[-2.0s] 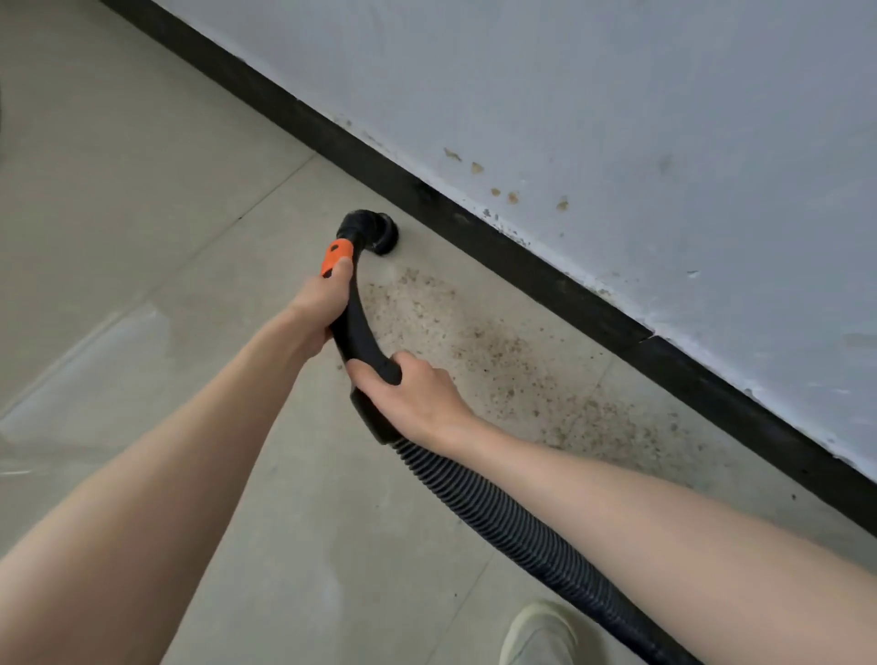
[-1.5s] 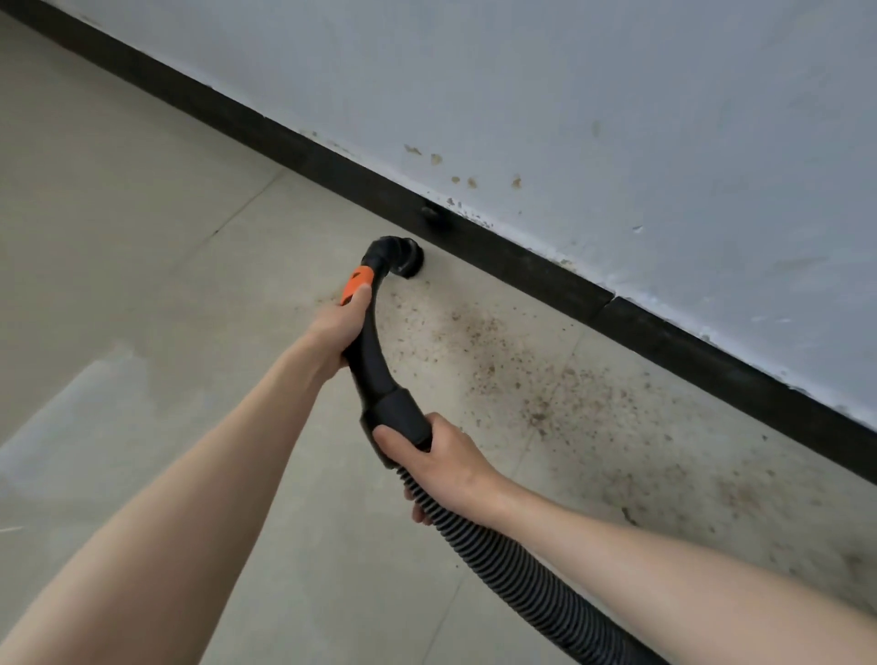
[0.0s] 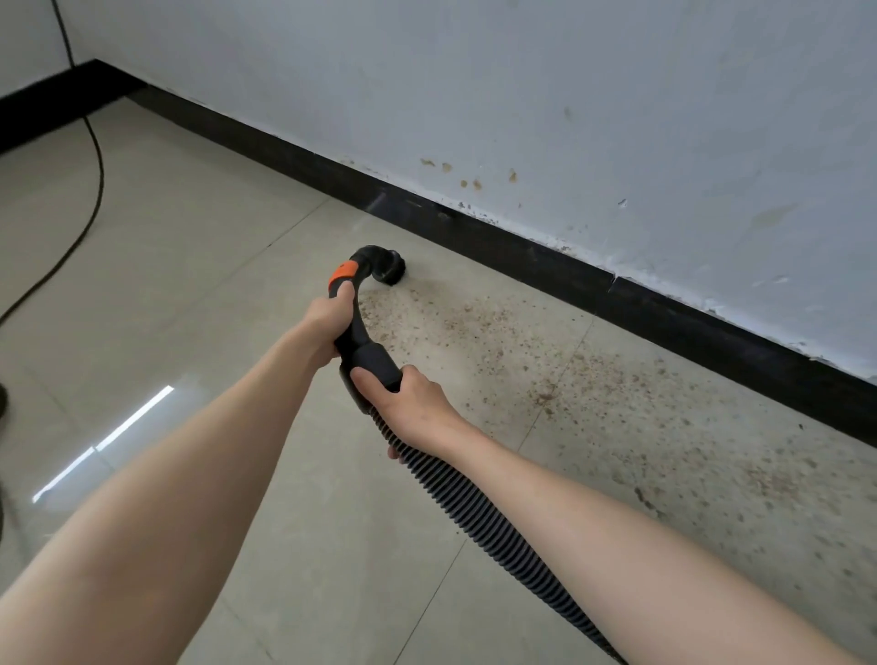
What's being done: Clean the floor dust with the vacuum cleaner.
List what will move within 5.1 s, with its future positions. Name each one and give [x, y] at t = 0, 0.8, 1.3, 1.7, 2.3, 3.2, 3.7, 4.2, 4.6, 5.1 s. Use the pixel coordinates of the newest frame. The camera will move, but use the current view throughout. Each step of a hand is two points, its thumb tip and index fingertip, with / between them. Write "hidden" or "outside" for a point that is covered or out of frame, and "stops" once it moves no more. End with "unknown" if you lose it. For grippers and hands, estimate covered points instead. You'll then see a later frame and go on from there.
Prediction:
black vacuum hose handle with orange collar and round brush: [354, 335] [430, 357] [319, 346] [285, 372] [413, 376] [384, 359] [294, 418] [370, 412] [445, 424] [482, 435]
left hand: [352, 283]/[354, 311] [448, 302]/[443, 336] [314, 294]/[315, 319] [281, 322]/[287, 349] [417, 320]/[416, 346] [383, 310]/[384, 329] [291, 360]/[296, 379] [364, 342]/[370, 377] [441, 350]/[441, 383] [489, 360]/[485, 396]
right hand: [351, 370]/[384, 393] [414, 403]/[434, 431] [320, 381]/[359, 402] [288, 412]/[331, 436] [421, 417]/[441, 452] [399, 397]/[422, 428] [314, 468]/[350, 495] [388, 465]/[421, 496] [460, 485]/[484, 518] [467, 477]/[488, 497]

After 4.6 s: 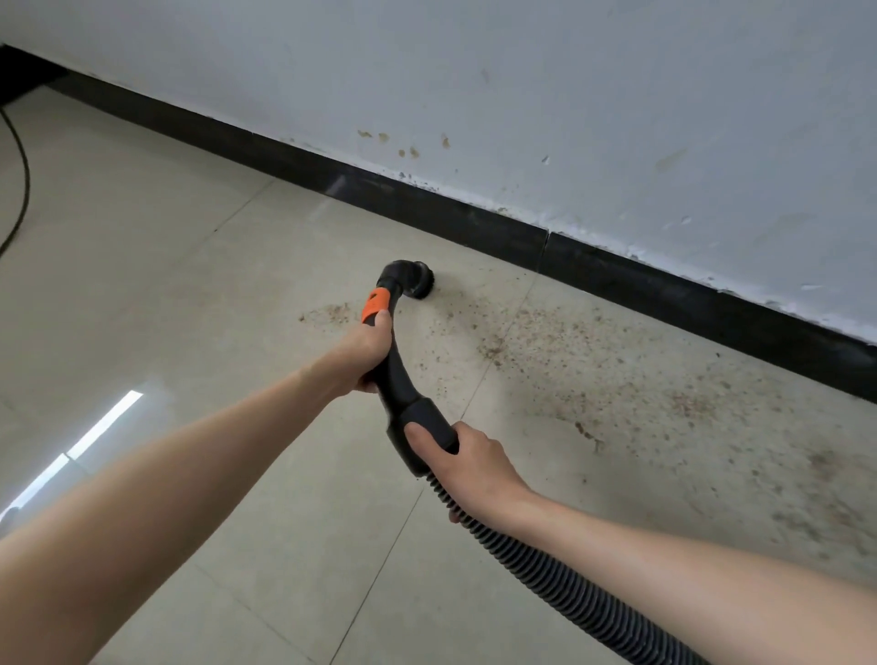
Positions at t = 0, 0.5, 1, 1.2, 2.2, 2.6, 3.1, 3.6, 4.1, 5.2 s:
black vacuum hose handle with orange collar and round brush: [392, 376] [427, 382] [305, 359] [262, 389] [391, 412] [333, 384] [210, 396] [269, 450] [355, 457] [302, 482]
left hand: [386, 309]/[390, 343] [431, 315]/[431, 350] [293, 293]/[303, 324] [246, 318]/[254, 347] [396, 343]/[397, 377] [320, 320]/[328, 352] [195, 324]/[204, 360] [261, 383]/[257, 399] [346, 385]/[342, 401] [266, 410]/[282, 431]
right hand: [404, 423]/[431, 453] [411, 417]/[434, 435] [298, 393]/[335, 416] [260, 432]/[303, 444] [376, 469]/[407, 482] [326, 432]/[362, 449] [221, 448]/[267, 463] [300, 520]/[349, 537] [364, 519]/[391, 534] [305, 510]/[352, 537]

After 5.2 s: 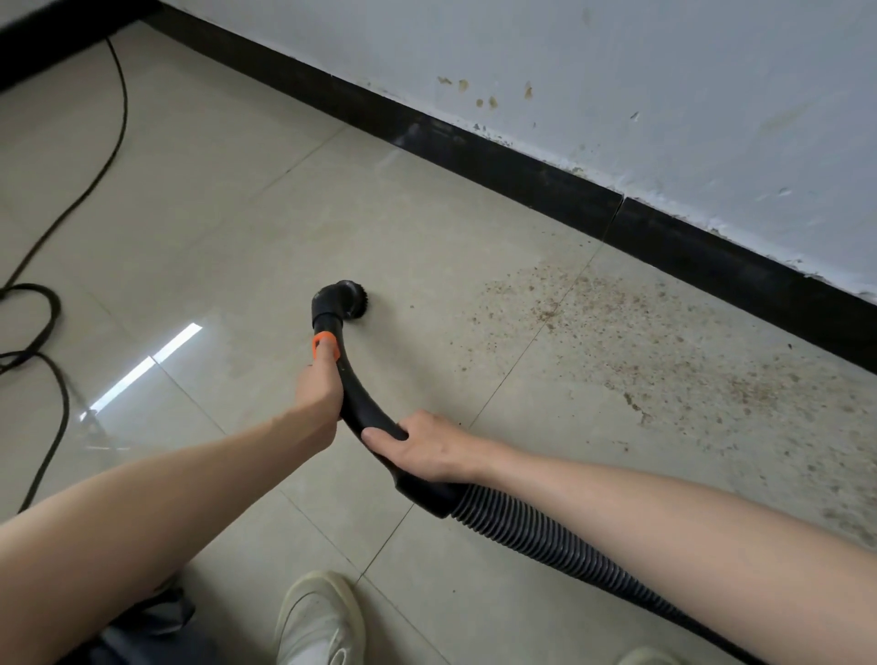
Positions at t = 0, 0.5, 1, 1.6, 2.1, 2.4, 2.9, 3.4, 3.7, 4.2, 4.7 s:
black vacuum hose handle with orange collar and round brush: [358, 404] [390, 419] [340, 419] [410, 434] [475, 451] [504, 414] [527, 337] [537, 288] [558, 301] [589, 320] [512, 301]
left hand: [330, 336]/[340, 360] [375, 340]/[383, 372] [323, 353]/[330, 377] [385, 365]/[405, 390] [448, 375]/[461, 400] [484, 339]/[488, 367] [515, 270]/[520, 307] [532, 226]/[533, 266] [549, 238]/[551, 278] [581, 255]/[582, 289] [517, 240]/[514, 278]
right hand: [362, 426]/[400, 458] [388, 439]/[422, 473] [343, 438]/[372, 472] [423, 462]/[454, 498] [490, 481]/[523, 517] [513, 433]/[538, 474] [535, 347]/[560, 385] [539, 295]/[555, 333] [559, 307]/[577, 347] [592, 326]/[597, 370] [509, 305]/[515, 347]

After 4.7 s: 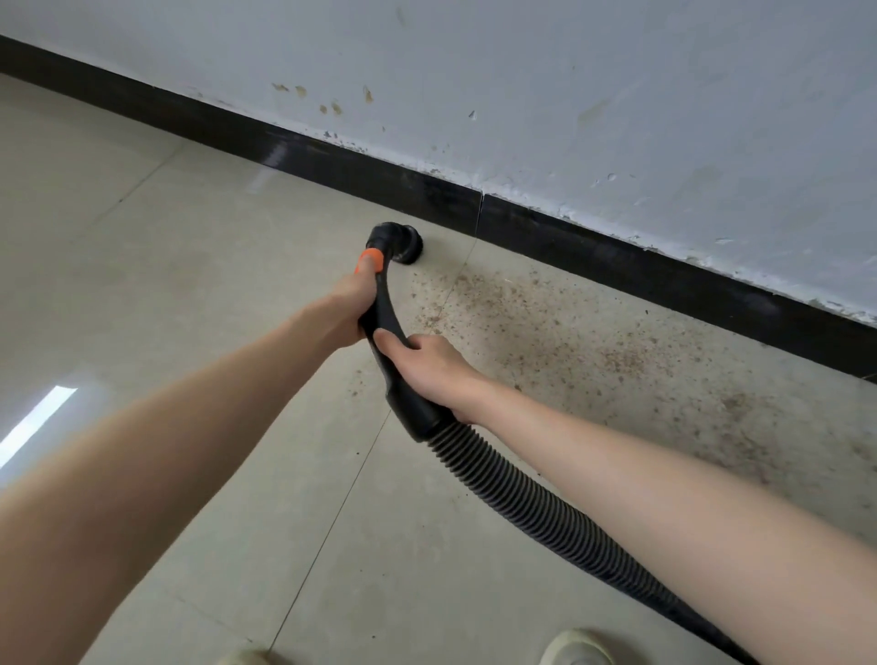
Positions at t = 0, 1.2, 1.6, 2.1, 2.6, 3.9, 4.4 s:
black vacuum hose handle with orange collar and round brush: [381, 318] [412, 363] [401, 351] [373, 397] [402, 403] [420, 439] [364, 480]
left hand: [379, 253]/[385, 291] [425, 285]/[427, 333] [411, 273]/[415, 320] [363, 311]/[371, 352] [413, 315]/[416, 362] [420, 355]/[430, 398] [339, 402]/[355, 431]
right hand: [372, 326]/[387, 368] [407, 372]/[411, 411] [391, 359]/[399, 401] [363, 407]/[381, 462] [390, 412]/[400, 464] [402, 459]/[420, 498] [355, 512]/[393, 542]

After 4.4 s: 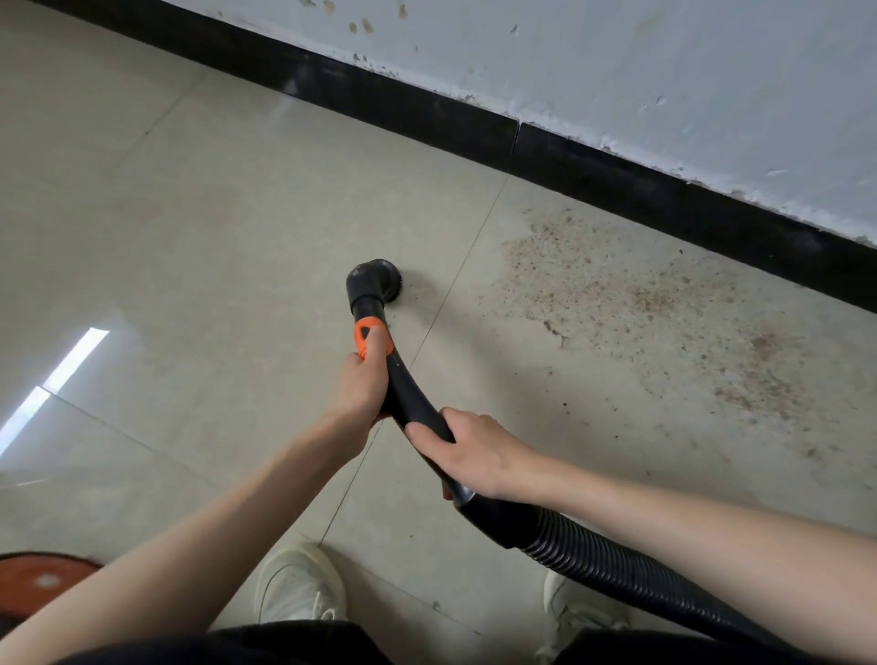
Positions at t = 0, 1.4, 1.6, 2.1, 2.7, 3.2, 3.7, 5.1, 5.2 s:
black vacuum hose handle with orange collar and round brush: [407, 398] [479, 440] [484, 461] [527, 450] [550, 326] [583, 275] outside hidden hidden
left hand: [381, 328]/[394, 357] [452, 383]/[461, 403] [445, 408]/[457, 427] [495, 399]/[507, 420] [535, 271]/[543, 306] [575, 224]/[575, 257] outside unknown
right hand: [403, 422]/[437, 450] [487, 468]/[519, 492] [501, 482]/[532, 504] [548, 475]/[582, 501] [550, 343]/[581, 377] [581, 281]/[599, 322] outside/[867, 67] unknown

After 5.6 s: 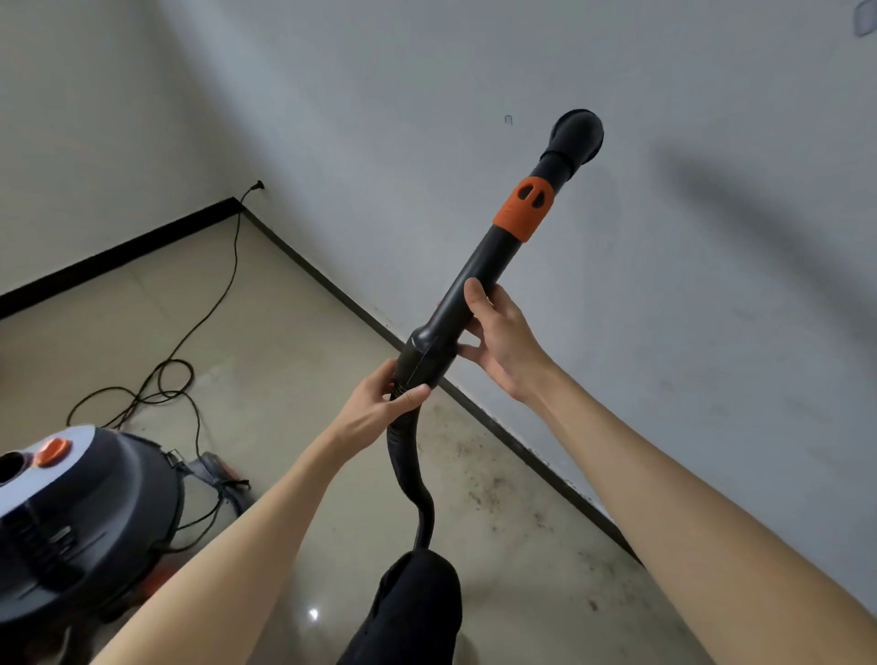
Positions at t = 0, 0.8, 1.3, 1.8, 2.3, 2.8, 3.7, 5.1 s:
black vacuum hose handle with orange collar and round brush: [484, 269] [360, 404] [401, 459] [382, 503] [354, 540] [395, 531] [390, 541] [429, 471]
left hand: [434, 388]/[425, 367] [339, 478]/[319, 490] [394, 519]/[391, 519] [374, 478]/[377, 484] [339, 516]/[338, 521] [388, 504]/[391, 513] [379, 515]/[380, 524] [423, 451]/[425, 459]
right hand: [467, 284]/[458, 278] [356, 407]/[349, 413] [395, 466]/[396, 466] [384, 517]/[388, 510] [355, 554]/[361, 550] [391, 543]/[404, 544] [389, 554]/[402, 551] [426, 482]/[437, 489]

